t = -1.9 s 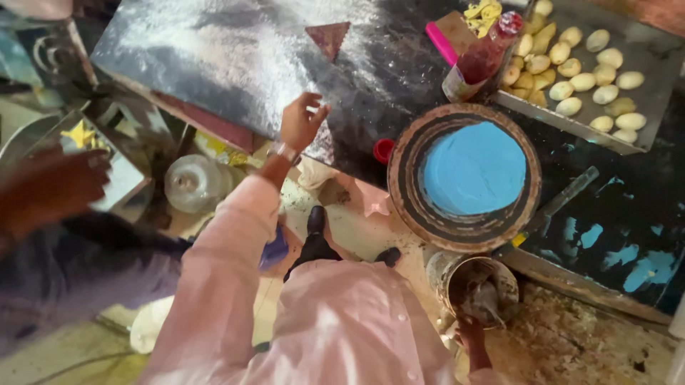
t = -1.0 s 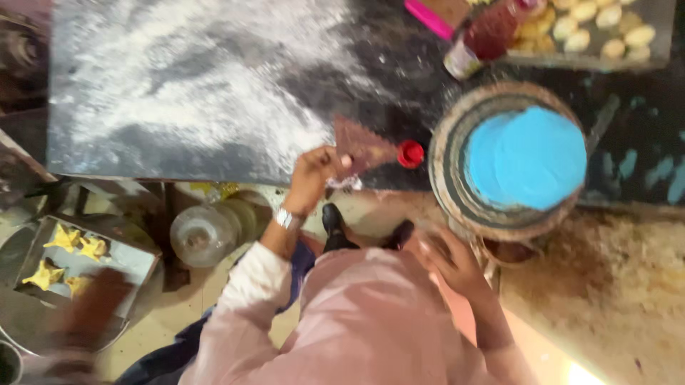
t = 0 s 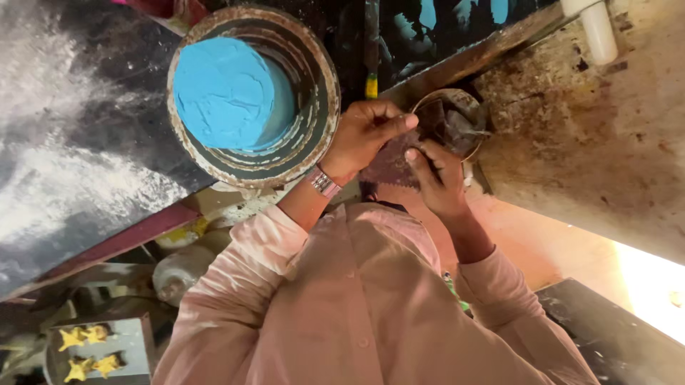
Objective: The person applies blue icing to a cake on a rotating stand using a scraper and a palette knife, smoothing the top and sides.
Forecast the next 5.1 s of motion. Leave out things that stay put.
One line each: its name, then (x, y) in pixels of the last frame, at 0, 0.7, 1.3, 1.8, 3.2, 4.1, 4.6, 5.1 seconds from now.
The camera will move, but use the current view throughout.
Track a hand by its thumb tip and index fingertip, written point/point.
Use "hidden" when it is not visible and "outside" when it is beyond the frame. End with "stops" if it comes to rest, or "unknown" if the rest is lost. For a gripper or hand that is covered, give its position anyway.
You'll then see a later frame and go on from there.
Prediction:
dark red triangular scraper: (393, 163) (473, 67) (436, 91) (358, 100) (299, 132) (298, 128) (300, 129) (302, 124)
round rotating cake stand: (254, 98) (254, 98) (263, 106) (253, 102) (276, 107) (270, 110) (279, 113) (273, 111)
blue iced cake: (230, 94) (230, 94) (252, 97) (241, 94) (236, 109) (234, 106) (238, 109) (237, 112)
left hand: (413, 118)/(405, 132) (275, 190)/(280, 192) (202, 185)/(240, 171) (273, 193)/(285, 193) (226, 192)/(250, 191) (280, 207)/(294, 203) (288, 213)/(303, 215) (264, 201)/(284, 205)
right hand: (411, 151)/(418, 165) (472, 78)/(477, 73) (444, 104)/(447, 90) (374, 108)/(380, 100) (310, 166)/(309, 144) (311, 162)/(309, 137) stops

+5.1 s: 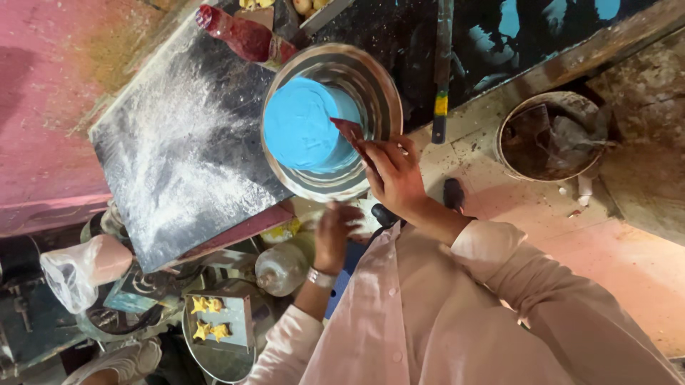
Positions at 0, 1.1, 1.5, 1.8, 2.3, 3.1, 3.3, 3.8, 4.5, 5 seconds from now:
left hand: (330, 203)/(348, 207) (350, 217)/(367, 214) (309, 203)/(322, 198) (311, 199)/(321, 188) (309, 201)/(328, 196) (299, 199)/(315, 191) (344, 209)/(360, 203) (341, 212)/(353, 208) (322, 202)/(336, 198) (336, 204)/(351, 199)

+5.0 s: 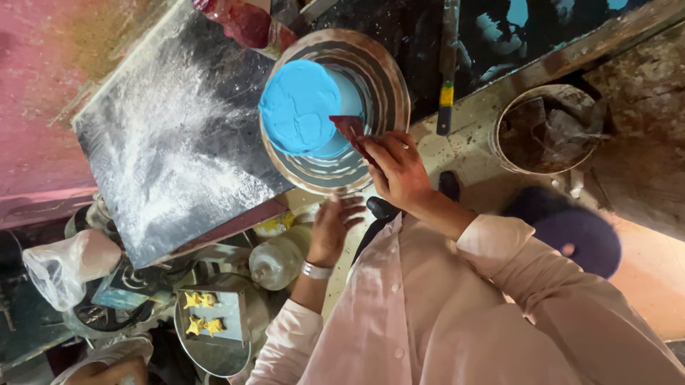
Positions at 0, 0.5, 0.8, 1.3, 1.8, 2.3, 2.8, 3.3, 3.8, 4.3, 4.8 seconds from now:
dark red triangular scraper: (349, 129) (351, 129) (351, 130) (352, 129) (347, 130) (345, 136) (348, 141) (286, 203) (259, 217) outside outside
round rotating cake stand: (335, 111) (334, 110) (333, 112) (331, 114) (331, 115) (332, 112) (327, 109) (313, 101) stops
blue iced cake: (305, 108) (306, 112) (306, 115) (308, 112) (305, 110) (303, 112) (301, 110) (289, 96) stops
left hand: (333, 197)/(348, 192) (347, 200)/(358, 195) (301, 188)/(318, 189) (287, 190)/(306, 183) (289, 189)/(308, 181) (296, 187)/(316, 184) (358, 204)/(370, 202) (329, 225)/(340, 222) (328, 292)/(329, 307) (337, 235)/(338, 231) (388, 239)/(387, 244)
right hand: (371, 163)/(363, 139) (375, 164)/(365, 140) (373, 164)/(366, 140) (374, 162)/(366, 139) (371, 162)/(363, 138) (368, 166)/(360, 142) (371, 169)/(366, 149) (338, 199)/(330, 191) (409, 173)/(425, 122) outside outside

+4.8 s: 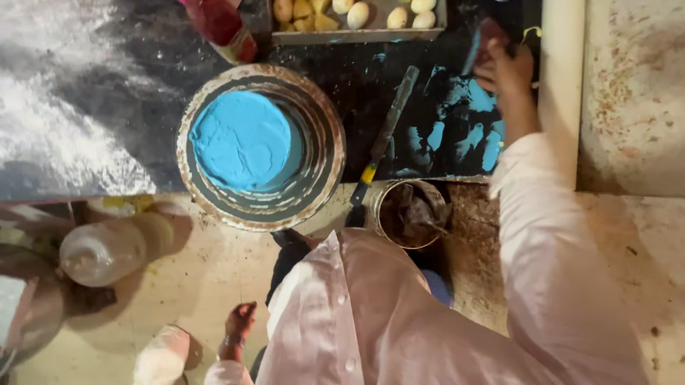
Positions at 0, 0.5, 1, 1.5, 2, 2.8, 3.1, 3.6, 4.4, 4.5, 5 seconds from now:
dark red triangular scraper: (485, 43) (477, 66) stops
palette knife with black and yellow handle: (386, 133) (388, 144) (317, 223) (285, 236) (299, 243) (300, 256) (320, 279) (397, 179) (302, 322) (288, 328) (312, 296)
round rotating cake stand: (261, 148) (261, 148) (251, 176) (242, 170) (248, 162) (247, 159) (254, 156) (253, 152) (253, 152) (253, 152) (263, 146)
blue iced cake: (245, 141) (245, 141) (234, 180) (229, 172) (234, 156) (227, 158) (237, 153) (239, 145) (239, 145) (239, 145) (254, 136)
left hand: (264, 289)/(261, 292) (214, 235)/(225, 227) (228, 213)/(243, 217) (200, 205)/(224, 210) (211, 208)/(227, 216) (239, 231)/(251, 230) (214, 225)/(235, 224) (258, 243)/(273, 234) (329, 293)/(328, 288) (281, 280)/(283, 277) (230, 221)/(244, 224)
right hand: (489, 50)/(503, 49) (385, 171)/(402, 144) (354, 226)/(368, 193) (331, 225)/(334, 196) (337, 236)/(343, 205) (341, 247)/(344, 218) (357, 277)/(358, 247) (405, 195)/(404, 164) (353, 309)/(350, 277) (346, 320)/(341, 288) (352, 274)/(356, 239)

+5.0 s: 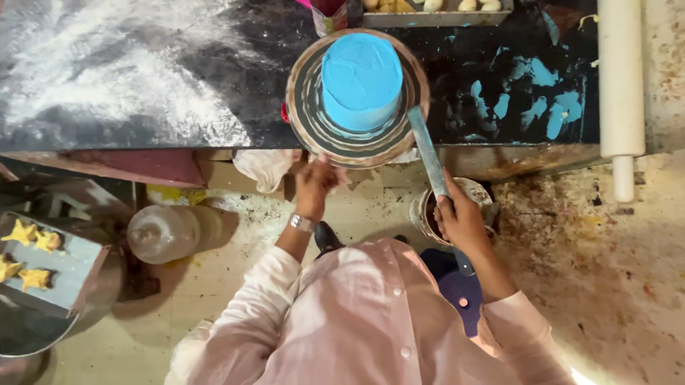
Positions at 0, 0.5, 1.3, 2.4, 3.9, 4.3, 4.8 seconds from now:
palette knife with black and yellow handle: (437, 180) (424, 182) (429, 174) (458, 176) (420, 170) stops
round rotating cake stand: (358, 98) (353, 99) (355, 98) (346, 96) (341, 99) stops
blue iced cake: (362, 80) (354, 81) (363, 84) (346, 81) (341, 81) (349, 88) (352, 89)
left hand: (326, 158)/(333, 166) (317, 154)/(324, 161) (350, 173)/(355, 177) (329, 167)/(343, 174) (345, 181)/(349, 178) (301, 149)/(308, 155) (325, 167)/(331, 168)
right hand: (439, 200)/(443, 170) (428, 200)/(428, 168) (434, 193)/(431, 160) (469, 202)/(468, 172) (430, 192)/(428, 164) stops

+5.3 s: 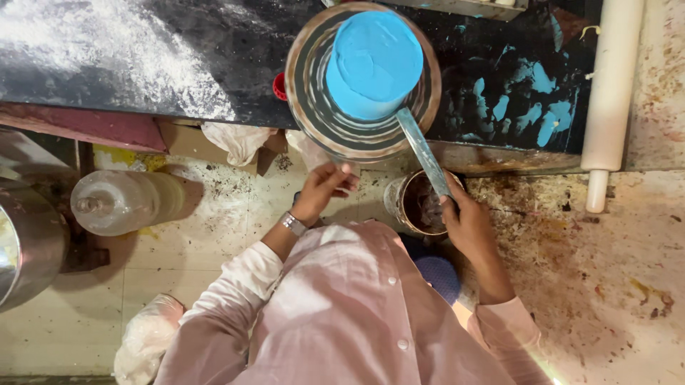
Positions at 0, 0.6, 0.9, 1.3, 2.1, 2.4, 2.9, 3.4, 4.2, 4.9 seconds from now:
palette knife with black and yellow handle: (435, 173) (429, 175) (433, 177) (429, 178) (435, 197) (480, 217) (426, 210) (419, 210) (458, 165) (452, 158)
round rotating cake stand: (363, 82) (361, 85) (362, 81) (362, 83) (356, 86) (363, 85) (330, 79) (310, 85) (366, 98) (360, 113)
blue iced cake: (375, 64) (366, 69) (369, 68) (371, 71) (356, 67) (361, 69) (328, 63) (311, 62) (382, 84) (372, 104)
left hand: (338, 162)/(345, 170) (339, 163)/(339, 168) (268, 102)/(261, 105) (341, 166)/(347, 170) (328, 162)/(335, 165) (341, 163)/(345, 168) (390, 205)/(391, 191) (271, 153)/(279, 157) (277, 138)/(279, 137) (318, 172)/(322, 176)
right hand: (442, 199)/(446, 170) (440, 201)/(443, 173) (442, 203)/(446, 173) (439, 203)/(444, 175) (457, 226)/(455, 200) (492, 220)/(506, 193) (440, 240)/(435, 218) (432, 233)/(427, 216) (452, 190)/(453, 172) (452, 175)/(456, 147)

